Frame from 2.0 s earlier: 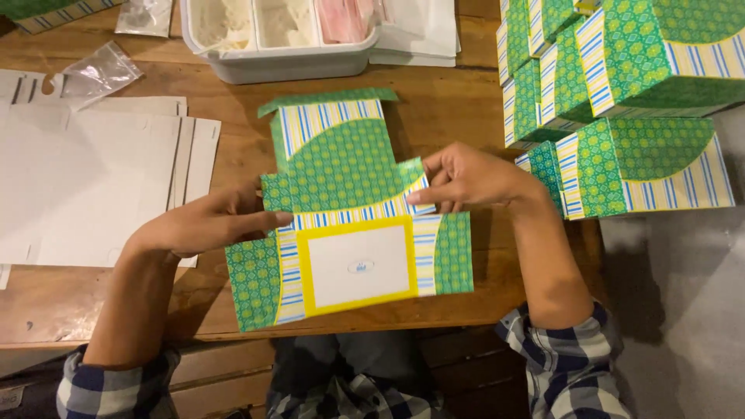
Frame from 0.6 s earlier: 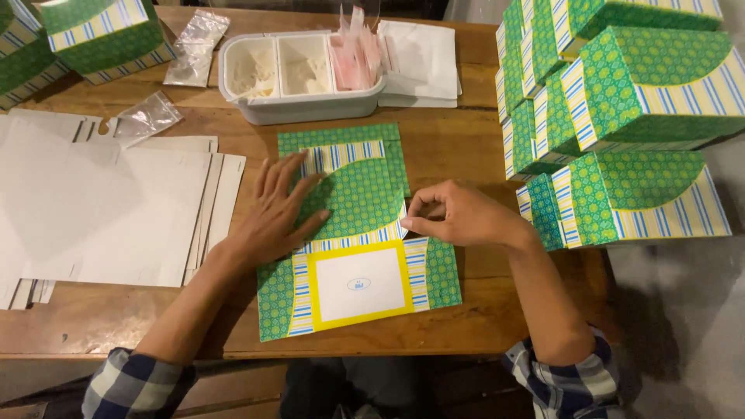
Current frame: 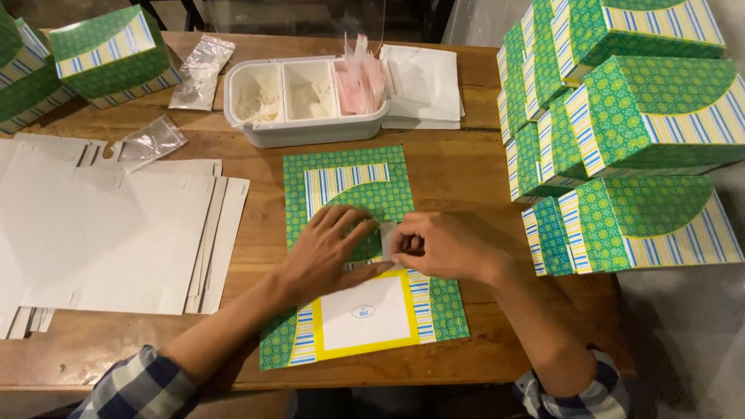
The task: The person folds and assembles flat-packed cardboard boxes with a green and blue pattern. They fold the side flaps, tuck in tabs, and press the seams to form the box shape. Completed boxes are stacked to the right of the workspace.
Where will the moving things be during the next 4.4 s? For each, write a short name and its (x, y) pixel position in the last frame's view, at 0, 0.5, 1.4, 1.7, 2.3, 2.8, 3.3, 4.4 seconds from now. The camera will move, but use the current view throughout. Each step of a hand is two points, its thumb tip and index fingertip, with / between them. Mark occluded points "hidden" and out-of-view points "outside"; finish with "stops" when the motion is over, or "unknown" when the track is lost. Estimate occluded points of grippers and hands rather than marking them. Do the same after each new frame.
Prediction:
left hand: (385, 269)/(378, 229) (384, 282)/(382, 249) (379, 285)/(395, 247) (380, 285)/(395, 248) (379, 286)/(395, 248) (380, 284)/(395, 247) (385, 283)/(392, 244) (381, 281)/(387, 247)
right hand: (397, 259)/(401, 256) (396, 260)/(394, 230) (391, 304)/(397, 258) (390, 277)/(393, 233) (391, 305)/(396, 258) (391, 299)/(399, 253) (387, 271)/(393, 226) (390, 279)/(396, 243)

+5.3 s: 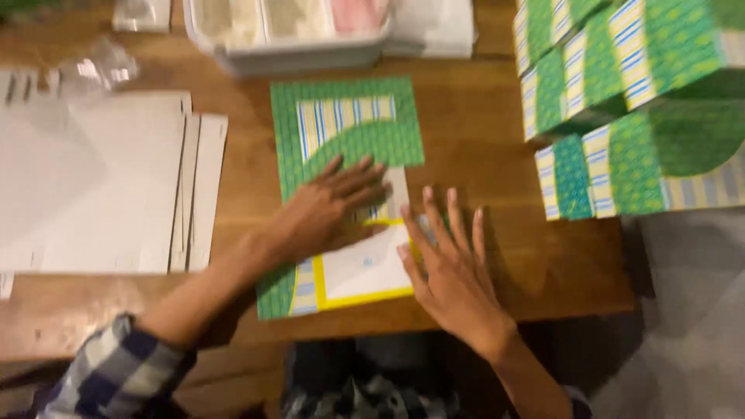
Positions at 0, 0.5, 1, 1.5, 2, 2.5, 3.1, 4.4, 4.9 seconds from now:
left hand: (383, 229)/(393, 187) (298, 228)/(261, 181) (318, 245)/(283, 193) (344, 244)/(324, 191) (308, 192)/(316, 181) (301, 181)/(297, 166) (302, 210)/(296, 170) (304, 223)/(301, 169) (308, 244)/(306, 163)
right hand: (399, 253)/(400, 205) (395, 220)/(401, 214) (361, 181)/(396, 200) (362, 183)/(390, 198) (337, 227)/(324, 190) (336, 222)/(321, 196) (336, 222)/(319, 197) (339, 223)/(323, 198) (338, 223)/(327, 200)

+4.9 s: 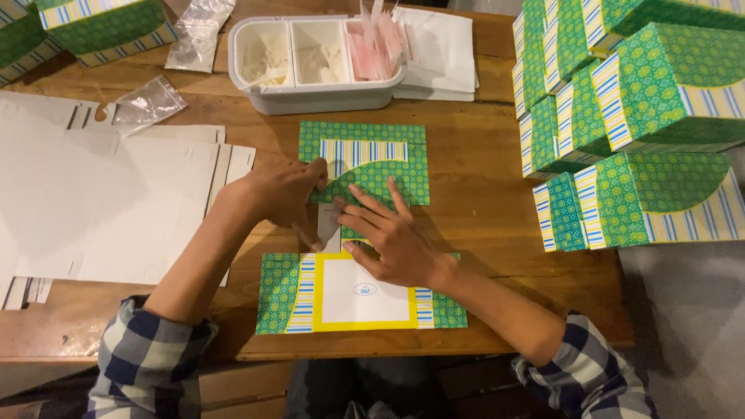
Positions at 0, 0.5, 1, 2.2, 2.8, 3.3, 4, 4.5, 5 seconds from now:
left hand: (316, 263)/(319, 190) (315, 243)/(318, 191) (306, 210)/(313, 190) (316, 262)/(325, 187) (290, 235)/(315, 203) (310, 221)/(324, 202) (309, 160)/(300, 141) (324, 163)/(307, 142) (343, 203)/(306, 200)
right hand: (345, 243)/(337, 223) (345, 244)/(334, 222) (344, 246)/(331, 222) (343, 247)/(332, 223) (414, 204)/(395, 210) (438, 205)/(433, 201) (465, 195)/(453, 167) (433, 185)/(433, 195) (435, 239)/(451, 248)

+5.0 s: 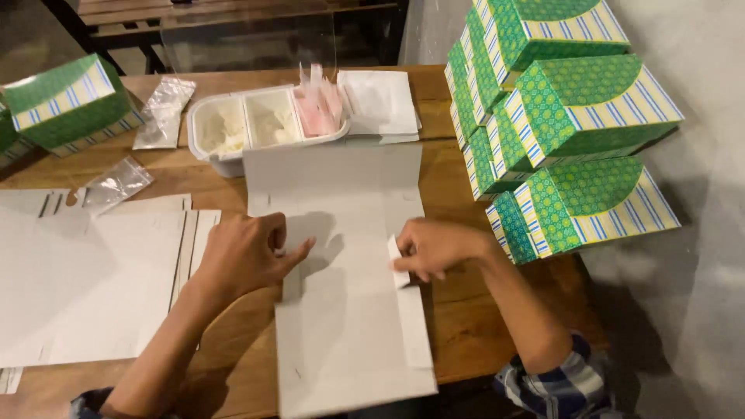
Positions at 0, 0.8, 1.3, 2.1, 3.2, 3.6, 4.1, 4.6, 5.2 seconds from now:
left hand: (307, 249)/(272, 251) (356, 312)/(363, 254) (349, 333)/(355, 229) (355, 289)/(359, 243) (354, 297)/(364, 258) (355, 292)/(363, 258) (353, 294)/(362, 262) (353, 294)/(362, 260) (352, 282)/(355, 248)
right hand: (398, 270)/(415, 276) (415, 215)/(419, 213) (373, 242)/(364, 242) (371, 299)/(370, 259) (366, 278)/(368, 242) (373, 330)/(377, 285) (365, 289)/(370, 250) (364, 272)/(368, 234) (377, 302)/(381, 291)

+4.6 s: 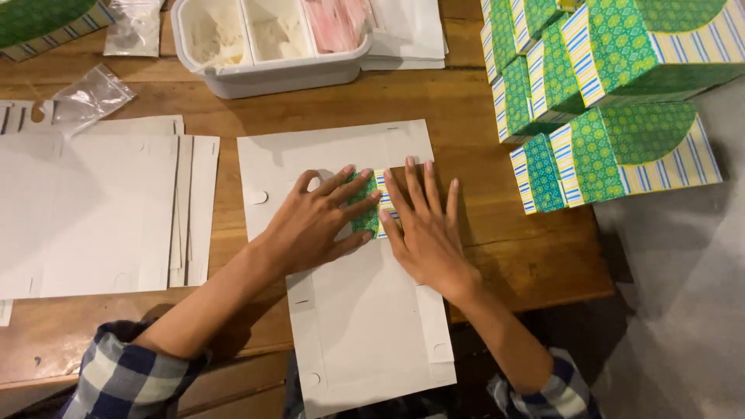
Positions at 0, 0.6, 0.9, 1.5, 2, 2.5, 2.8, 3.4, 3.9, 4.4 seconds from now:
left hand: (368, 235)/(376, 199) (367, 222)/(370, 186) (326, 176)/(326, 151) (292, 237)/(237, 204) (289, 212)/(301, 183) (299, 197)/(300, 184) (293, 190)/(300, 176) (305, 208)/(300, 174) (305, 225)/(301, 174) (307, 247)/(309, 172)
right hand: (381, 212)/(385, 171) (393, 244)/(396, 233) (348, 197)/(367, 212) (343, 193)/(362, 209) (351, 187)/(368, 206) (349, 193)/(346, 185) stops

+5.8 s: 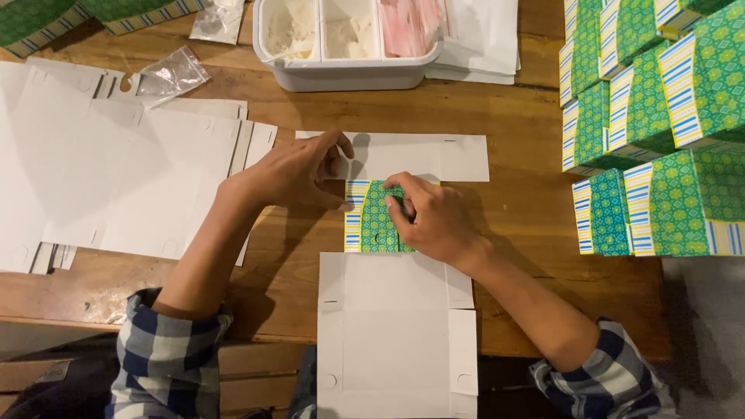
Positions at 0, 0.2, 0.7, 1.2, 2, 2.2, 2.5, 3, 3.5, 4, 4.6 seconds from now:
left hand: (336, 211)/(345, 156) (336, 223)/(346, 153) (344, 257)/(356, 162) (332, 243)/(355, 170) (219, 61)/(283, 64) (318, 100)/(398, 138) (308, 127)/(376, 161) (313, 203)/(294, 226) (418, 266)/(435, 209) (414, 277)/(433, 190) (419, 241)/(403, 209)
right hand: (393, 200)/(387, 188) (391, 198)/(386, 186) (389, 200)/(386, 188) (393, 191)/(402, 192) (440, 262)/(424, 211) (504, 231)/(483, 176) (506, 202)/(505, 183) (489, 222)/(480, 214) (479, 228)/(483, 241) (425, 272)/(443, 213) (423, 270)/(439, 221)

